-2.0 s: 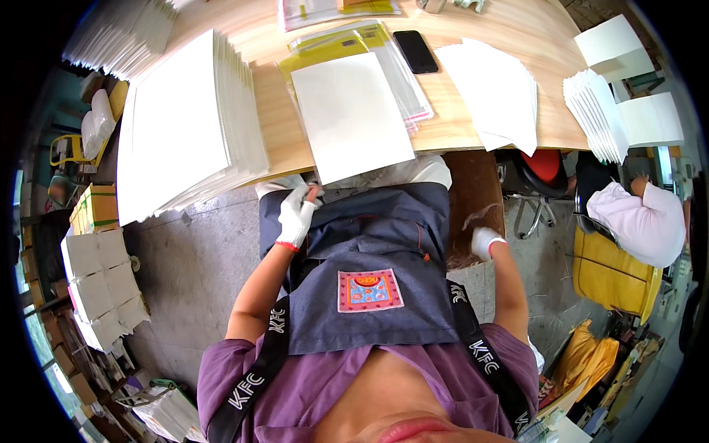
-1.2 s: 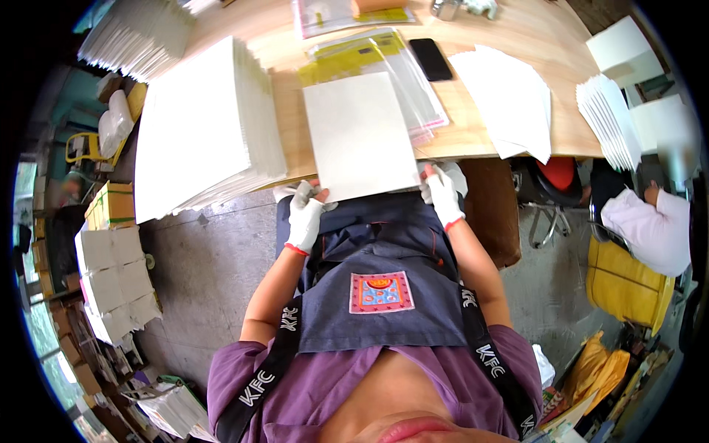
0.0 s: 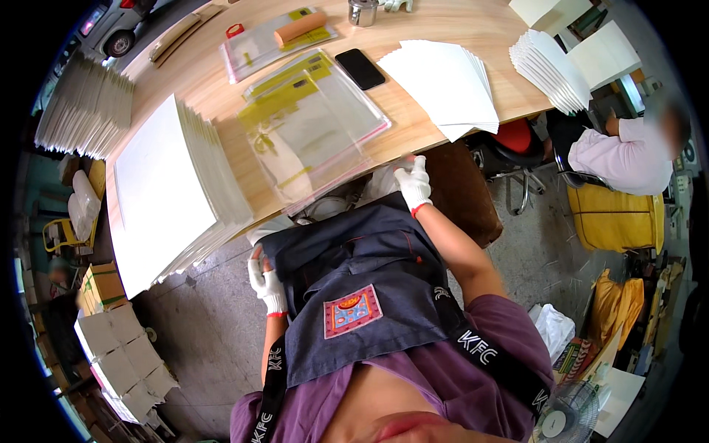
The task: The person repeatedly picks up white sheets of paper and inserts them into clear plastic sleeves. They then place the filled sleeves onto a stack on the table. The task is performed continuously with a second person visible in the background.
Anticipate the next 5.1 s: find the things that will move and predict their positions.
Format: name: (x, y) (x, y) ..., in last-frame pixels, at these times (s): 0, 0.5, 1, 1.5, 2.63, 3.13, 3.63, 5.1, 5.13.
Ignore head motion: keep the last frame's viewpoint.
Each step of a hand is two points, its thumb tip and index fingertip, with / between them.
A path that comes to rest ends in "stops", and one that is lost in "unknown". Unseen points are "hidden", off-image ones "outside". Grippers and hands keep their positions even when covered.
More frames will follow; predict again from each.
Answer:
white paper sheet: (445, 84) (445, 84) (451, 84) (450, 102) (383, 177) (366, 173) (357, 174) (324, 144) (324, 144)
clear plastic sleeve with yellow header: (305, 144) (305, 144) (305, 144) (305, 135) (293, 117) (288, 122) (309, 135) (318, 144) (320, 143)
left hand: (264, 259)/(258, 249) (287, 246)/(285, 235) (304, 248)/(305, 239) (313, 200)/(306, 176) (282, 171)/(286, 160) (297, 172)/(270, 151) (327, 196)/(341, 187) (306, 222)/(311, 211) (309, 222)/(315, 209)
right hand: (398, 169)/(409, 163) (461, 197)/(463, 195) (436, 126)/(438, 120) (453, 164)/(461, 160) (442, 195)/(431, 188) (417, 199)/(412, 202) (402, 208)/(394, 206) (423, 210)/(429, 202) (408, 203)/(411, 192)

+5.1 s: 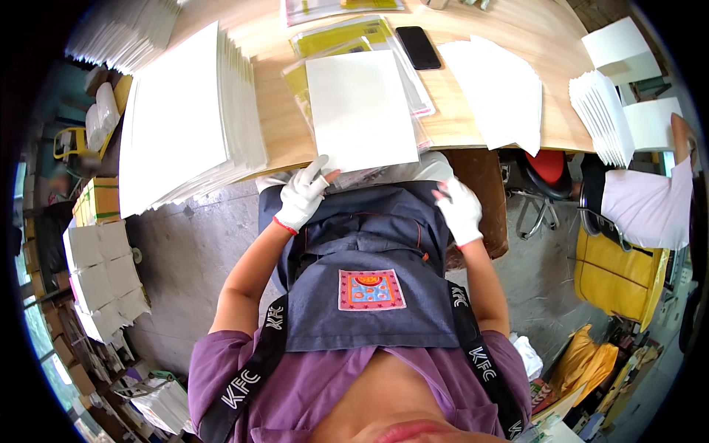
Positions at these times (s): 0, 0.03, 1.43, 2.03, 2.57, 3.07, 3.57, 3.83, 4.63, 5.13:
white paper sheet: (360, 111) (360, 111) (174, 115) stops
clear plastic sleeve with yellow header: (354, 109) (356, 109) (174, 115) stops
white paper sheet: (504, 91) (504, 91) (504, 91) (505, 91) (495, 113) (414, 177) (412, 149) (399, 149) (357, 98) (356, 100)
clear plastic sleeve with yellow header: hidden hidden (340, 105) (356, 86) (352, 72) (347, 71) (350, 67) (343, 74) (354, 94) (354, 97)
left hand: (320, 184)/(328, 174) (322, 184)/(333, 173) (202, 222)/(196, 211) (355, 130)/(354, 103) (331, 127)/(335, 110) (325, 121)/(328, 110) (324, 114)/(339, 104) (331, 127)/(308, 106) (354, 176)/(363, 170) (320, 173)/(332, 172)
right hand: (439, 207)/(448, 201) (427, 195)/(434, 185) (380, 126)/(379, 125) (495, 129)/(498, 128) (510, 161)/(501, 162) (481, 190)/(467, 179) (456, 192)/(447, 183) (445, 196)/(438, 198) (370, 175)/(359, 169) (332, 177)/(336, 169)

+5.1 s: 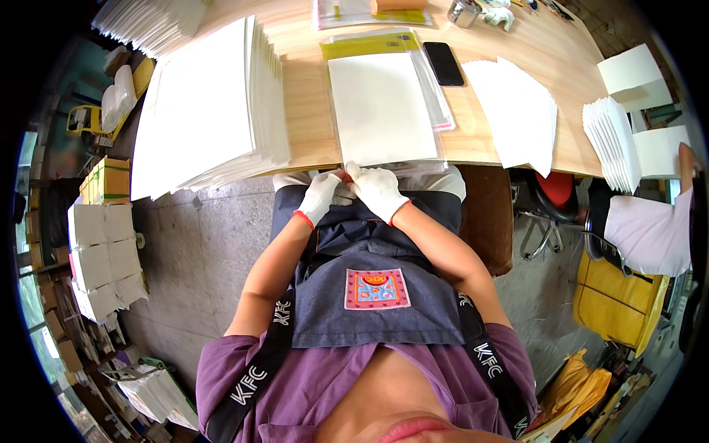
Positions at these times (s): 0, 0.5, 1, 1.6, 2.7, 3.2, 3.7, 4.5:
white paper sheet: (381, 109) (381, 109) (380, 110) (374, 116) (327, 120) (205, 103) stops
clear plastic sleeve with yellow header: (380, 105) (380, 106) (379, 107) (374, 113) (328, 120) (205, 103) stops
white paper sheet: (524, 113) (524, 113) (524, 113) (524, 113) (524, 113) (524, 113) (522, 115) (507, 135)
clear plastic sleeve with yellow header: hidden hidden hidden hidden hidden (362, 118) (362, 118) (364, 87)
left hand: (338, 176)/(350, 177) (339, 181)/(347, 181) (335, 175)/(341, 177) (329, 183)/(332, 186) (278, 189)/(273, 171) (166, 198)/(151, 182) (353, 183)/(351, 154) (347, 132)/(356, 123)
right hand: (351, 181)/(356, 174) (352, 187)/(355, 181) (358, 179)/(360, 173) (486, 259)/(491, 257) (390, 176)/(389, 184) (294, 132)/(296, 145) (496, 147)/(504, 141) (527, 190)/(515, 189)

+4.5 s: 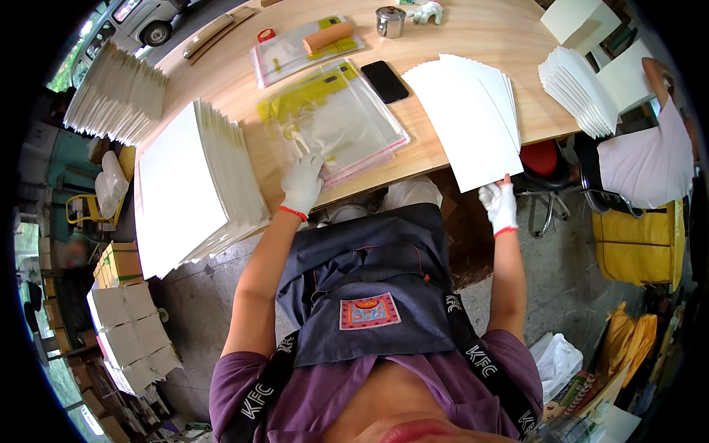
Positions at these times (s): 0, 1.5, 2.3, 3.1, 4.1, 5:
white paper sheet: (469, 127) (384, 189) (334, 146) (336, 151) (327, 166) (181, 184)
clear plastic sleeve with yellow header: (316, 131) (323, 140) (331, 143) (333, 149) (327, 163) (181, 184)
left hand: (315, 176)/(321, 165) (328, 177)/(311, 161) (338, 216)/(344, 212) (319, 225)/(320, 226) (306, 233)/(295, 219) (235, 275)/(227, 266)
right hand: (505, 174)/(493, 177) (438, 216)/(432, 212) (357, 214)/(349, 213) (491, 226)/(492, 224) (393, 203)/(390, 205) (409, 147)/(413, 137)

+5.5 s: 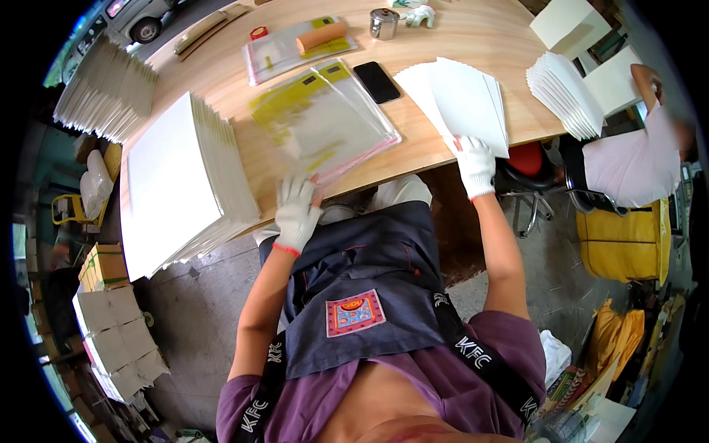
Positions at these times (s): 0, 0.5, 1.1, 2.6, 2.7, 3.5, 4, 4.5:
white paper sheet: (463, 106) (459, 125) (395, 202) (344, 160) (337, 147) (333, 147) (332, 151) (323, 165)
clear plastic sleeve with yellow header: (308, 131) (307, 120) (308, 122) (334, 149) (332, 143) (330, 145) (329, 148) (321, 161)
left hand: (316, 199)/(314, 179) (322, 170)/(323, 153) (309, 167)/(312, 160) (362, 216)/(363, 211) (355, 216)/(358, 207) (310, 218)/(316, 217) (315, 221)/(316, 214) (296, 218)/(293, 213)
right hand: (454, 147)/(460, 148) (494, 167)/(483, 172) (463, 202)/(450, 193) (388, 207)/(378, 199) (383, 199)/(372, 190) (390, 186)/(385, 188) (415, 205)/(419, 193) (389, 198)/(385, 200)

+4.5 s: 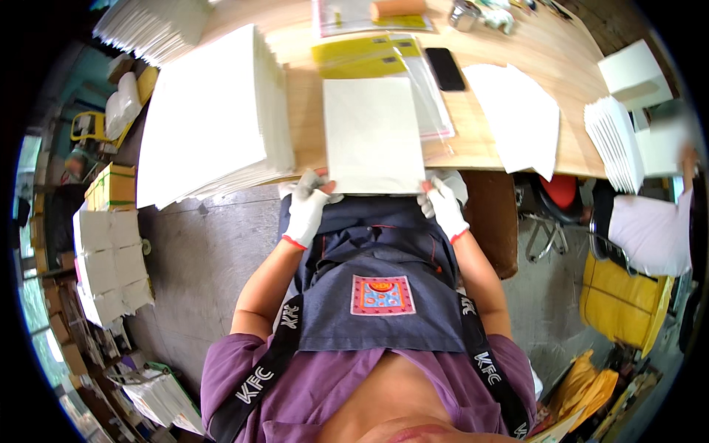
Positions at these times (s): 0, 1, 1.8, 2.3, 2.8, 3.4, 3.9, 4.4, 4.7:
white paper sheet: (373, 135) (209, 108) stops
clear plastic sleeve with yellow header: (373, 131) (209, 108) stops
white paper sheet: (530, 120) (530, 120) (514, 136) (478, 176) (440, 179) (428, 171) (408, 162) (381, 115) (380, 114)
clear plastic sleeve with yellow header: hidden (381, 91) (377, 85) (372, 90) (375, 86) (372, 93) (389, 127) (380, 111) (380, 110)
left hand: (333, 181)/(330, 175) (263, 220)/(261, 209) (371, 138)/(376, 120) (352, 138)/(357, 125) (351, 134)/(359, 124) (365, 138)/(357, 114) (403, 200)/(410, 187) (353, 190)/(360, 185) (341, 185)/(351, 183)
right hand: (428, 187)/(423, 188) (486, 144)/(492, 134) (522, 192)/(507, 198) (527, 205)/(520, 191) (491, 212)/(485, 205) (469, 215)/(463, 211) (441, 209)/(434, 201) (378, 192)/(375, 187) (361, 191)/(362, 184)

